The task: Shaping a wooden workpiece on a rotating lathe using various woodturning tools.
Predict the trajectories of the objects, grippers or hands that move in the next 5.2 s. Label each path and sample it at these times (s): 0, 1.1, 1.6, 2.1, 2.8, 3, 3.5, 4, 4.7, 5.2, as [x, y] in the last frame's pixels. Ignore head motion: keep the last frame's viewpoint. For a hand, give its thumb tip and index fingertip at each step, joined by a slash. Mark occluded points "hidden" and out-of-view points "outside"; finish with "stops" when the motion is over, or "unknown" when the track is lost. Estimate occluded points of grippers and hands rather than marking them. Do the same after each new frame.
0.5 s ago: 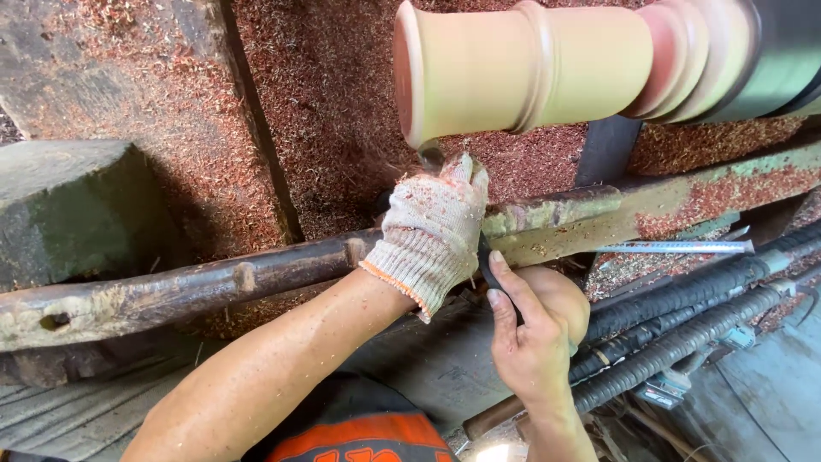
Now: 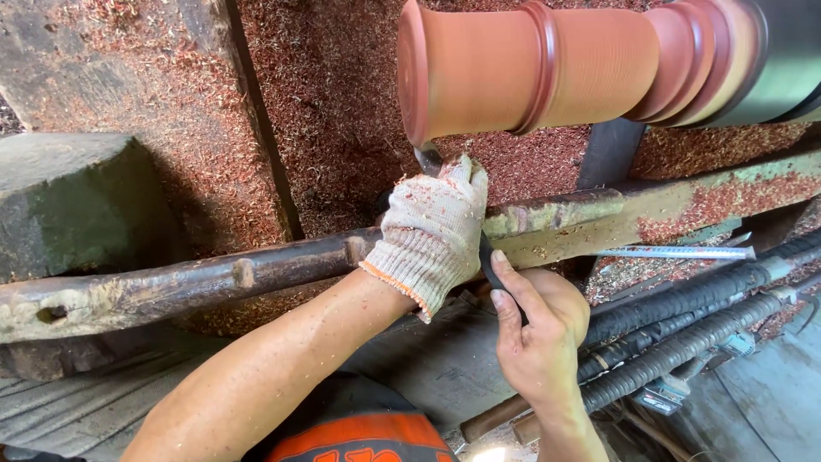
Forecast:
flat steel turning chisel with rounded tip: [478, 237] [480, 241] [479, 243] [479, 248] [570, 295] [619, 320] [654, 234] [687, 220] hidden hidden
long notched wooden tool rest bar: [310, 261] [310, 261] [310, 261] [310, 261] [310, 261] [310, 261] [310, 261] [359, 149] [335, 260] [347, 183]
flat steel turning chisel with square tip: hidden hidden hidden hidden hidden hidden [646, 263] [675, 244] [624, 356] [403, 238]
left hand: [466, 242]/[470, 190] [468, 239]/[472, 191] [468, 247]/[475, 195] [470, 246]/[482, 203] [500, 232]/[528, 178] [441, 159]/[445, 73] [387, 199]/[394, 112] [257, 124]/[254, 102] [298, 243]/[306, 187] [318, 200]/[373, 151]
right hand: [497, 292]/[497, 259] [498, 297]/[499, 264] [492, 302]/[495, 267] [488, 302]/[494, 269] [540, 334]/[561, 317] [590, 326]/[599, 313] [609, 233]/[621, 228] [615, 234]/[647, 235] [635, 365]/[646, 348] [375, 282]/[387, 266]

